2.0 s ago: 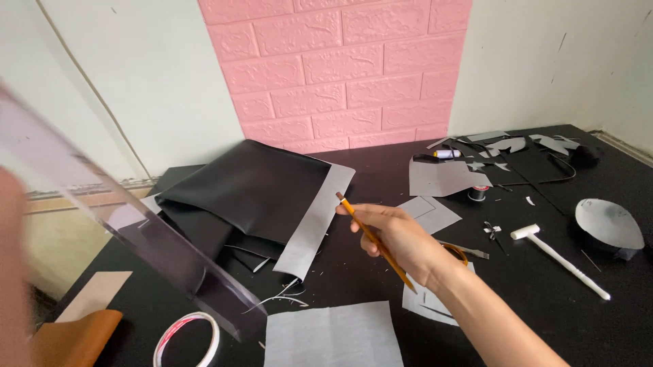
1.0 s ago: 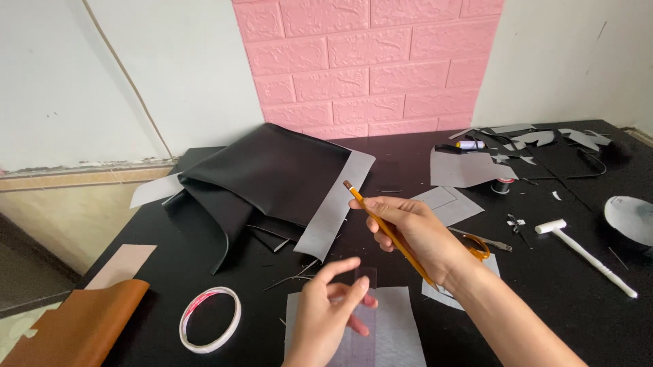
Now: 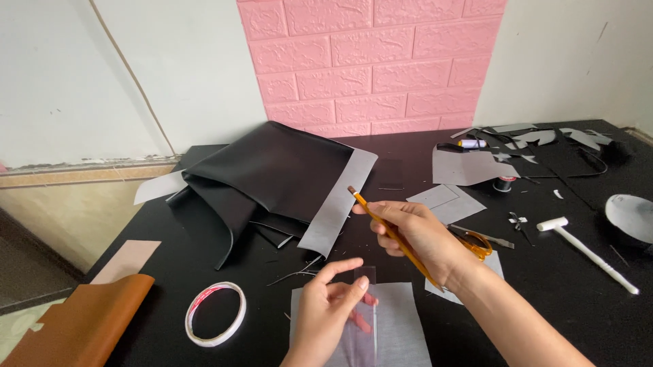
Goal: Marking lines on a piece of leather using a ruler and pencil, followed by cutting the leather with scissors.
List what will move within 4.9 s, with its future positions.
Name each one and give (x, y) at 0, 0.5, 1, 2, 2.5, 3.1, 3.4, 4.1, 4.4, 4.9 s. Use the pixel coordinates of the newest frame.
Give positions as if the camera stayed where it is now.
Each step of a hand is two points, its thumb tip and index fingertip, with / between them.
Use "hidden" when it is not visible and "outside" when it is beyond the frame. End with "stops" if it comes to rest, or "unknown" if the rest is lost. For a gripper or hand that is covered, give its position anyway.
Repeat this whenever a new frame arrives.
translucent purple ruler: (360, 336) (368, 298) (398, 312) (401, 324) (409, 324) stops
yellow pencil: (395, 238) (407, 247) (437, 274) (464, 270) (469, 259) (474, 267) stops
left hand: (364, 277)/(364, 260) (347, 223)/(339, 213) (368, 294)/(363, 257) (404, 335)/(396, 291) (405, 327)/(405, 292) (407, 328)/(405, 293) stops
right hand: (373, 204)/(352, 214) (352, 242)/(374, 263) (389, 255)/(390, 274) (471, 240)/(426, 260) (440, 243)/(429, 250) (439, 246)/(422, 255) (439, 248)/(421, 260) (426, 255)/(436, 282) stops

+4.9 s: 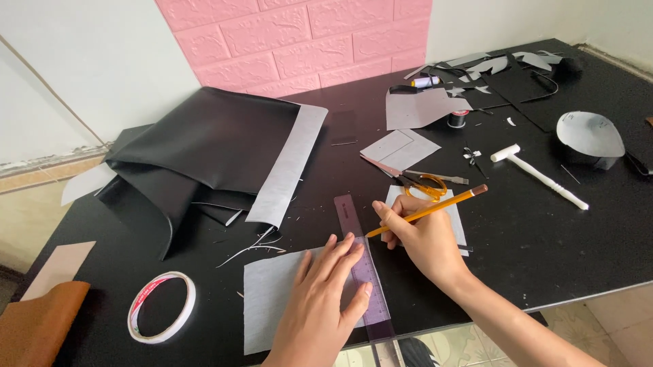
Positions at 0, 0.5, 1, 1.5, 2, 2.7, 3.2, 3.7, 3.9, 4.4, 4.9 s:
yellow pencil: (428, 211) (427, 211) (427, 213) (427, 211) (423, 214) (408, 222) (404, 228) (394, 244) (398, 229) (413, 203) (405, 188)
right hand: (376, 205)/(392, 233) (377, 206)/(394, 235) (379, 208)/(395, 237) (377, 206)/(394, 236) (382, 222)/(402, 247) (372, 232)/(405, 251) (365, 237)/(399, 261) (356, 262)/(401, 273) (361, 237)/(393, 263) (370, 205)/(391, 240) (366, 188)/(381, 223)

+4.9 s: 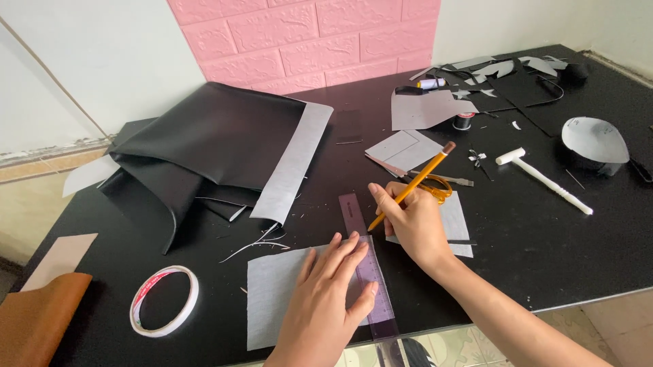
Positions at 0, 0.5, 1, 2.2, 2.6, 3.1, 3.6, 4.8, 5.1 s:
yellow pencil: (411, 187) (409, 195) (406, 194) (445, 186) (437, 187) (431, 188) (428, 189) (393, 240) (396, 231)
left hand: (373, 285)/(367, 245) (373, 285)/(367, 246) (372, 286)/(366, 247) (361, 279)/(354, 244) (370, 279)/(365, 243) (373, 279)/(367, 243) stops
right hand: (373, 186)/(386, 221) (375, 197)/(394, 233) (371, 198)/(394, 232) (400, 173)/(401, 211) (396, 179)/(392, 214) (391, 183)/(389, 216) (390, 185)/(391, 220) (358, 255)/(390, 281) (362, 244)/(388, 271)

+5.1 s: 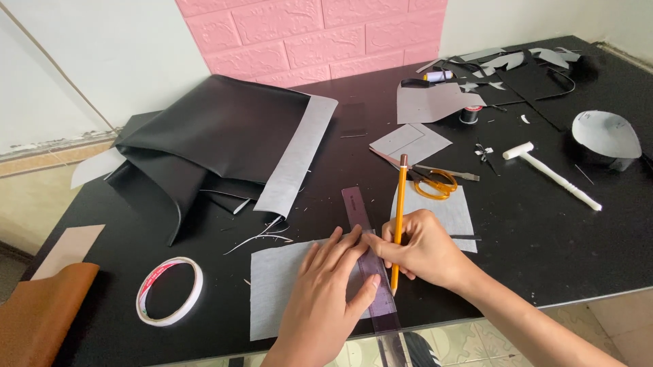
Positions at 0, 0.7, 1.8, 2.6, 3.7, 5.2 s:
translucent purple ruler: (372, 271) (374, 273) (373, 270) (373, 270) (301, 285) (229, 297)
yellow pencil: (399, 225) (396, 231) (397, 194) (383, 167) (337, 305) (395, 293)
grey rectangular leather piece: (315, 282) (315, 282) (315, 282) (315, 282) (315, 282) (334, 279)
left hand: (378, 275)/(370, 237) (377, 275)/(369, 241) (376, 275)/(369, 239) (377, 276)/(369, 238) (299, 312)/(298, 276) (226, 337)/(231, 300)
right hand: (365, 237)/(390, 266) (361, 248)/(389, 274) (365, 205)/(387, 234) (357, 177)/(382, 203) (327, 328)/(319, 325) (364, 315)/(359, 301)

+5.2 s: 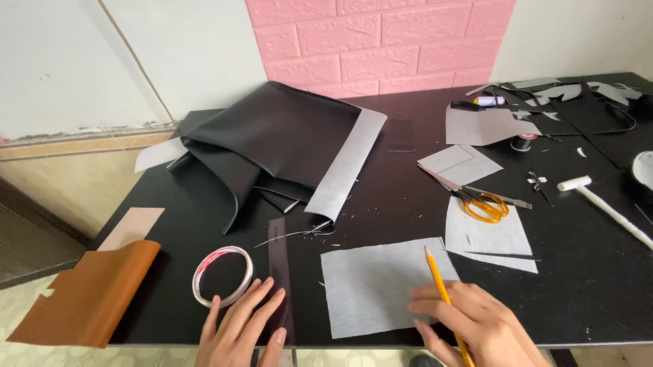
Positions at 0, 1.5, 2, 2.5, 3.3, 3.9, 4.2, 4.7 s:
translucent purple ruler: (282, 291) (315, 297) (322, 294) (323, 297) (321, 294) stops
yellow pencil: (449, 309) (418, 283) (379, 239) (388, 240) (384, 238) (388, 239) stops
grey rectangular leather piece: (391, 286) (403, 293) stops
left hand: (276, 328)/(283, 293) (320, 351)/(334, 344) (303, 360)/(336, 327) (323, 310)/(320, 260) outside/(336, 328) outside/(347, 339) (339, 366)/(346, 340) (337, 355)/(341, 334)
right hand: (415, 326)/(412, 311) (393, 260)/(358, 263) (351, 224)/(330, 228) (349, 228)/(336, 235) (349, 218)/(336, 235) (350, 221)/(335, 235) (347, 227)/(331, 236) (345, 230)/(335, 241)

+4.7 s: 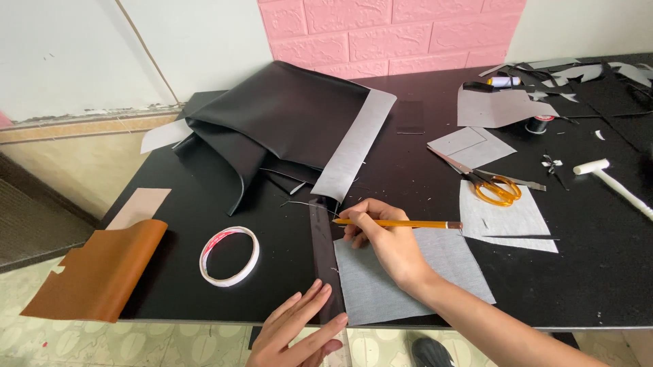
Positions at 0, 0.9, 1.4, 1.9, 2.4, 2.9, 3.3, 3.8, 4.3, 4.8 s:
yellow pencil: (397, 223) (393, 216) (389, 219) (388, 220) (387, 221) (387, 222) (384, 219) (377, 220) (371, 223) (362, 228)
right hand: (352, 212)/(341, 223) (348, 209)/(343, 237) (344, 211)/(342, 239) (343, 213)/(341, 241) (341, 215)/(342, 248) (339, 213)/(347, 246) (341, 220)/(352, 255) (338, 227)/(350, 263) (339, 242)/(349, 271) (335, 253)/(348, 277)

